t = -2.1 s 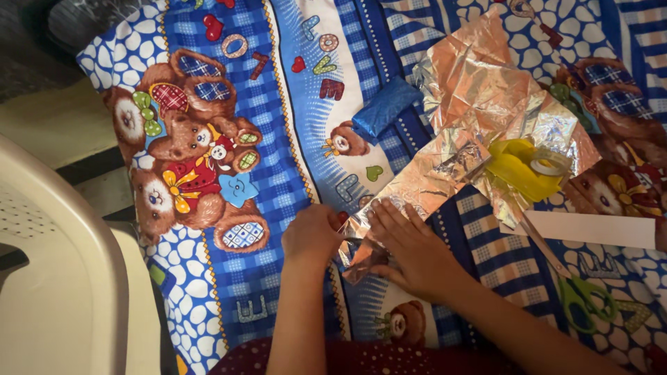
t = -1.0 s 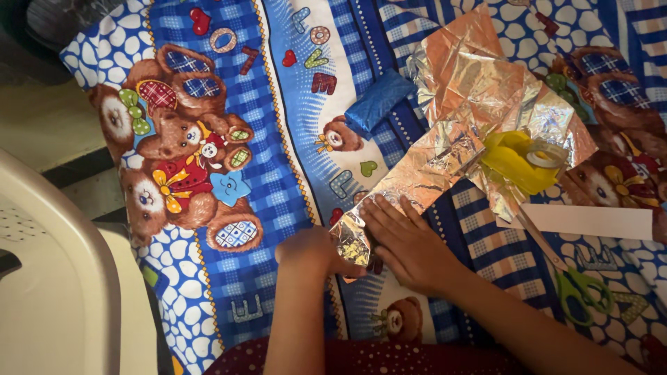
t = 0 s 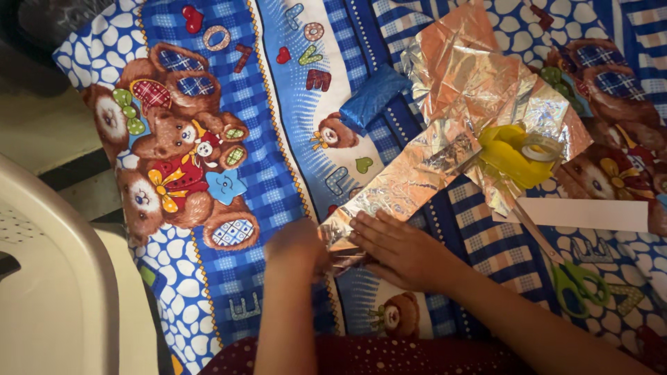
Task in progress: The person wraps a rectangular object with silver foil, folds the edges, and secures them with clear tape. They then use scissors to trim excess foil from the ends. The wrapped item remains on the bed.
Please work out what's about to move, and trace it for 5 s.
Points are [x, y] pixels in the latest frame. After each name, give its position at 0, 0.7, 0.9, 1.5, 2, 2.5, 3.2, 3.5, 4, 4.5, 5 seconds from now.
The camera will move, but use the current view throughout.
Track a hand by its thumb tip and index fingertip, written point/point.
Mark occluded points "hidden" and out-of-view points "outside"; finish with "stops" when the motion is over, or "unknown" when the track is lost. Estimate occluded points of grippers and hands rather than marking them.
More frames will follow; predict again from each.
narrow silver and blue foil wrapping strip: [396, 192] [399, 196] [382, 228] [391, 214] [394, 211] [394, 210] [387, 210] [389, 213] [390, 223] [387, 213] [395, 197]
left hand: [320, 270]/[312, 250] [341, 224]/[335, 218] [319, 255]/[316, 240] [390, 227]/[385, 211] [390, 227]/[385, 209] [390, 226]/[385, 208] [388, 225]/[383, 207] [390, 225]/[380, 213] [383, 214]/[374, 209] [362, 206]/[353, 205] [374, 228]/[362, 235]
right hand: [367, 269]/[352, 235] [393, 235]/[370, 207] [394, 228]/[378, 204] [424, 176]/[427, 138] [441, 156]/[446, 123] [413, 140]/[431, 114] [401, 248]/[386, 202] [400, 219]/[388, 173] [435, 231]/[434, 219] [425, 225]/[418, 204] [430, 249]/[413, 218]

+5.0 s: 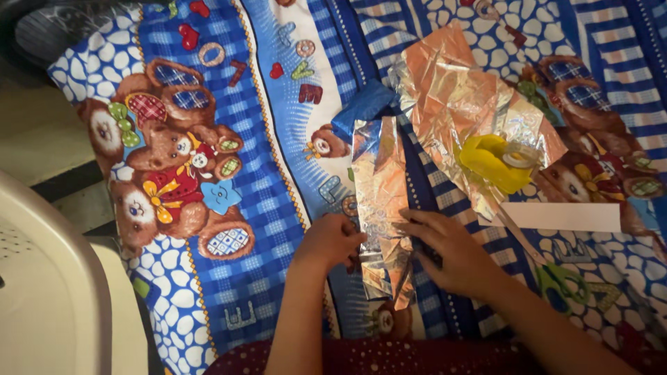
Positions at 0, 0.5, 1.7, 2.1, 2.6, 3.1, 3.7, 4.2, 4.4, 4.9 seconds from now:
narrow silver and blue foil wrapping strip: [381, 208] [381, 209] [387, 201] [388, 202] [390, 202] [395, 196] [396, 187] [399, 177] stops
left hand: [362, 239]/[351, 246] [364, 236]/[351, 243] [383, 267]/[366, 253] [394, 254]/[377, 267] [370, 256]/[356, 269] [377, 241]/[351, 253] [369, 235]/[360, 250] [370, 243]/[373, 226] [368, 240]/[380, 233] [371, 244]/[382, 235]
right hand: [417, 258]/[400, 228] [402, 321]/[382, 253] [411, 307]/[402, 292] [410, 311]/[397, 296] [414, 273]/[394, 261] [433, 268]/[399, 243] [408, 267]/[399, 244] [415, 251]/[412, 228] [413, 263]/[416, 227] [417, 253]/[427, 245]

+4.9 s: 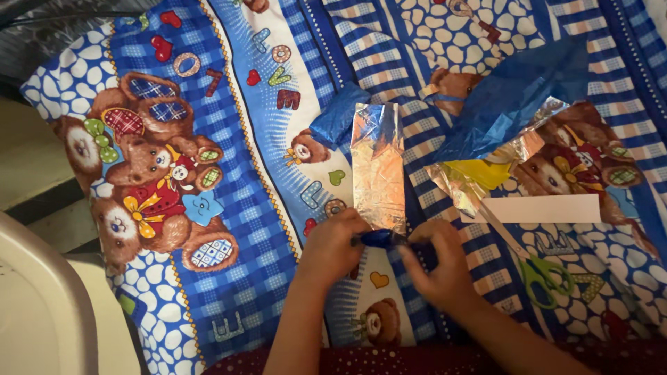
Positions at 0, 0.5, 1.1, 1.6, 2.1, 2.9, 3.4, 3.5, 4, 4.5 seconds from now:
left hand: [358, 245]/[368, 235] [363, 245]/[370, 235] [365, 248]/[371, 233] [369, 248]/[376, 240] [376, 241]/[369, 230] [353, 242]/[359, 237] [360, 238]/[357, 230] [362, 236]/[357, 229] [363, 233]/[357, 228] [370, 250]/[364, 249]
right hand: [403, 251]/[413, 242] [399, 252]/[410, 246] [396, 283]/[393, 273] [432, 246]/[410, 225] [396, 248]/[398, 237] [399, 253]/[394, 234] [397, 244]/[410, 239] [398, 242]/[413, 239] [402, 229]/[407, 231] [402, 232]/[401, 231]

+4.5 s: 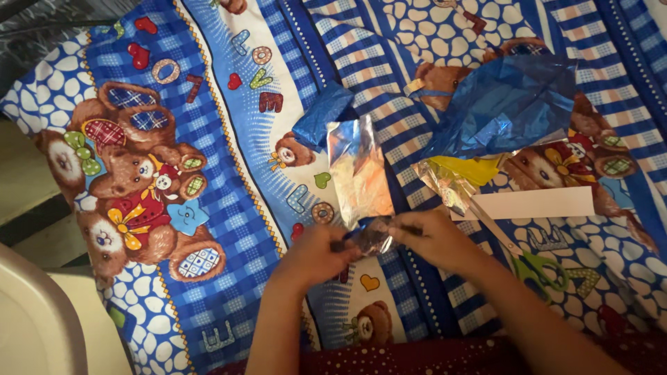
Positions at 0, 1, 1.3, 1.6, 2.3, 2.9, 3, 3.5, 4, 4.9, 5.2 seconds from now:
narrow silver and blue foil wrapping strip: [361, 183] [355, 178] [353, 178] [353, 178] [353, 185] [368, 199] [367, 197] [365, 201] [364, 202] [359, 198] [360, 194]
left hand: [358, 251]/[353, 250] [350, 217]/[344, 213] [346, 216]/[342, 211] [352, 226]/[342, 208] [366, 264]/[374, 250] [362, 279]/[372, 268] [363, 281]/[373, 266] [370, 286]/[386, 260] [365, 286]/[378, 239] [365, 274]/[377, 250] [369, 277]/[374, 263]
right hand: [390, 231]/[389, 230] [389, 215]/[389, 211] [386, 214]/[387, 209] [385, 213]/[386, 208] [401, 240]/[392, 234] [415, 260]/[404, 259] [416, 260]/[405, 261] [430, 256]/[406, 250] [429, 269]/[398, 237] [407, 265]/[403, 257] [404, 250]/[409, 246]

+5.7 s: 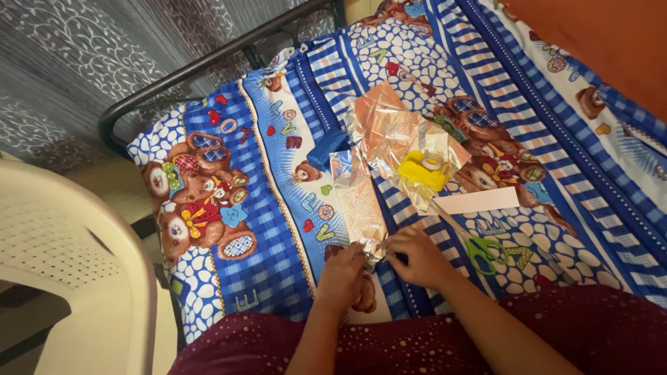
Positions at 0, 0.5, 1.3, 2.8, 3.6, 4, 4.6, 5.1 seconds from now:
left hand: [359, 269]/[366, 263] [357, 270]/[368, 253] [360, 262]/[364, 253] [362, 273]/[367, 261] [364, 278]/[365, 259] [374, 279]/[378, 267] [357, 270]/[366, 244] [355, 280]/[371, 250]
right hand: [388, 257]/[385, 253] [390, 274]/[383, 258] [388, 253]/[388, 248] [384, 275]/[381, 257] [386, 275]/[389, 267] [381, 267]/[372, 238] [380, 279]/[371, 260] [399, 264]/[394, 259]

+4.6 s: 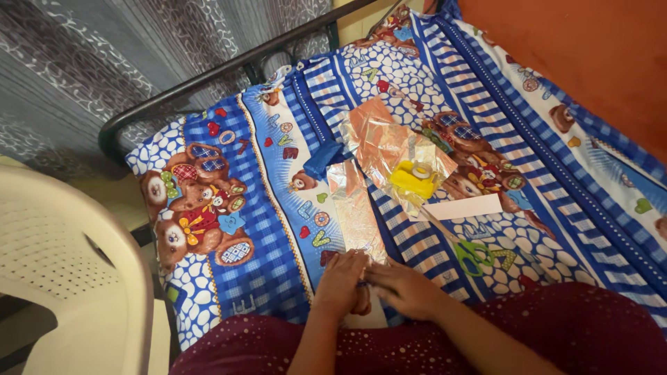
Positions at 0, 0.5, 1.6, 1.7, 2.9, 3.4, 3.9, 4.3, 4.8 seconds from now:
narrow silver and blue foil wrapping strip: [355, 217] [360, 217] [363, 225] stops
left hand: [356, 282]/[366, 256] [354, 292]/[370, 262] [359, 246]/[337, 239] [358, 244]/[340, 241] [374, 250]/[368, 248] [369, 289]/[376, 271] [374, 291]/[387, 277] [376, 288]/[387, 268] [374, 285]/[383, 274]
right hand: [379, 290]/[370, 272] [397, 276]/[392, 271] [388, 253]/[391, 248] [387, 254]/[390, 248] [388, 247]/[393, 248] [404, 271]/[401, 265] [413, 285]/[402, 272] [409, 283]/[406, 279] [406, 280]/[404, 274]

